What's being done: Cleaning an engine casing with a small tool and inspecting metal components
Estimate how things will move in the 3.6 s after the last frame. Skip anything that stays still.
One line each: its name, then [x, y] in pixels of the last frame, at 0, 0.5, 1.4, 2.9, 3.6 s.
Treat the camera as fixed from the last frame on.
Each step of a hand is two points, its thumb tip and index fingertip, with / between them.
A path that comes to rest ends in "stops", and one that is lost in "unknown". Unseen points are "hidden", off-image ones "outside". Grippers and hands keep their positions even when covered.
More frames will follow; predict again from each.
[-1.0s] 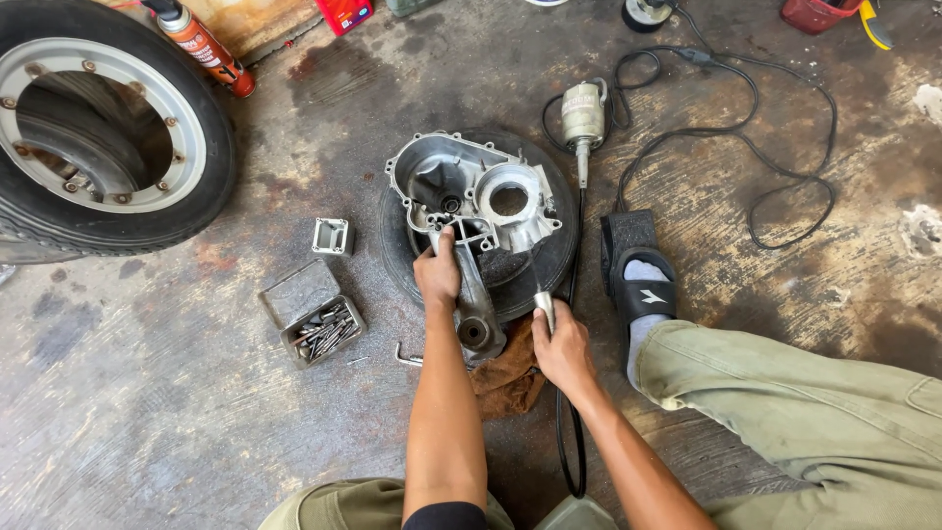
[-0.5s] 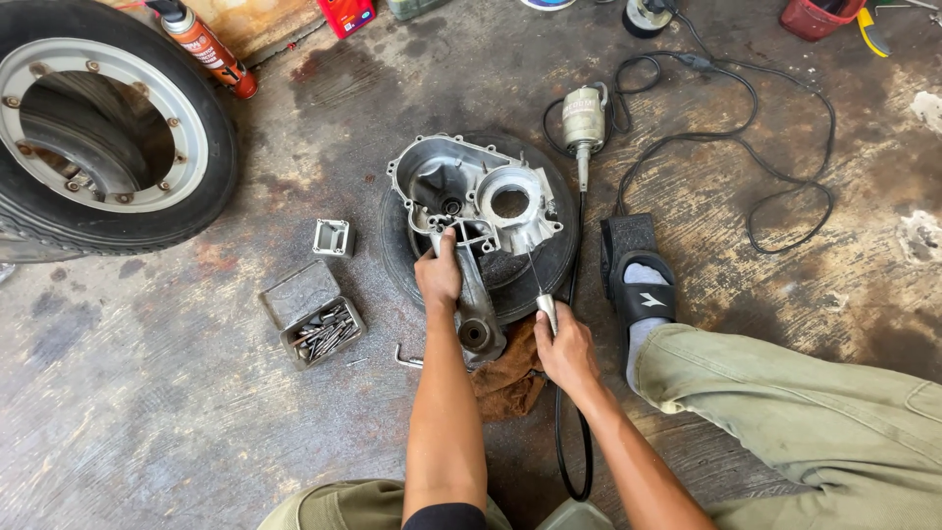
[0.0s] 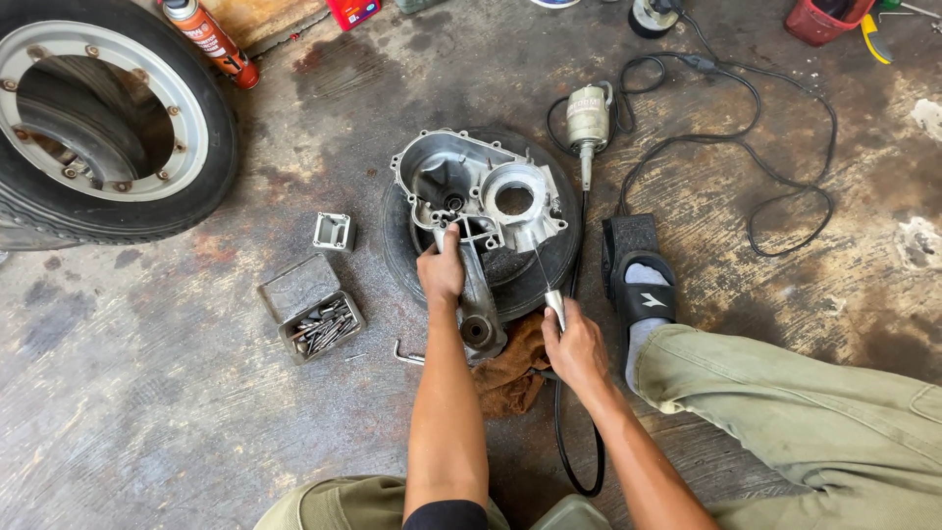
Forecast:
silver rotary tool handpiece with flexible shaft: [556, 308] [557, 308] [545, 309] [526, 303] [523, 317]
right hand: [548, 313]/[555, 309] [548, 313]/[554, 308] [538, 312]/[544, 308] [517, 309]/[522, 302] [515, 322]/[516, 315]

